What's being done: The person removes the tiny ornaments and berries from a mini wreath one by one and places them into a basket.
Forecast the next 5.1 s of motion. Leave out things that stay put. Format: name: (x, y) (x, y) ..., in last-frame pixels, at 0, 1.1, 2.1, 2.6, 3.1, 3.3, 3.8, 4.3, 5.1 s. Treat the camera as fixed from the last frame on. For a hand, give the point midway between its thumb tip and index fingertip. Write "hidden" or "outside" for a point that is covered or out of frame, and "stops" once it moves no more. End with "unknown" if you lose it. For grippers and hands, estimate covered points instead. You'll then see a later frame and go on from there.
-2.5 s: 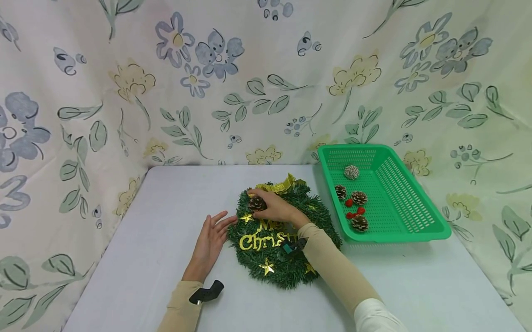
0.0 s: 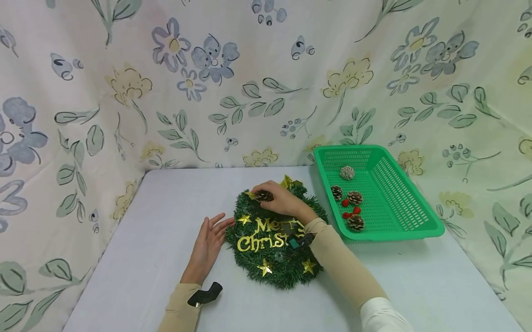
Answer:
brown pine cone: (263, 196) (272, 189) (281, 185) (285, 184) (291, 182) (294, 181) (302, 177) (308, 174) (320, 171)
right hand: (255, 199) (265, 192) (273, 188) (275, 189) (281, 185) (284, 184) (291, 179) (297, 177) (309, 172)

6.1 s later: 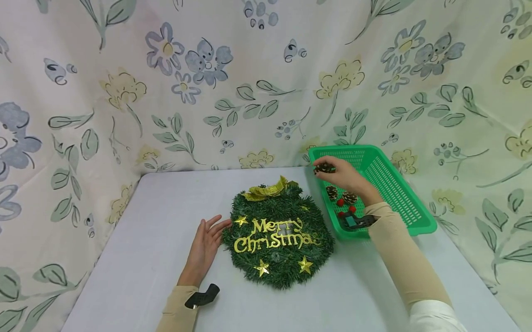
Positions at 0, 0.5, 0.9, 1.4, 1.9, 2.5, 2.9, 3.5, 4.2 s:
brown pine cone: (326, 168) (334, 165) (342, 165) (350, 165) (356, 164) (363, 164) (364, 167) (365, 171) (364, 173)
right hand: (314, 170) (323, 167) (330, 167) (339, 167) (346, 166) (352, 166) (353, 169) (354, 173) (354, 176)

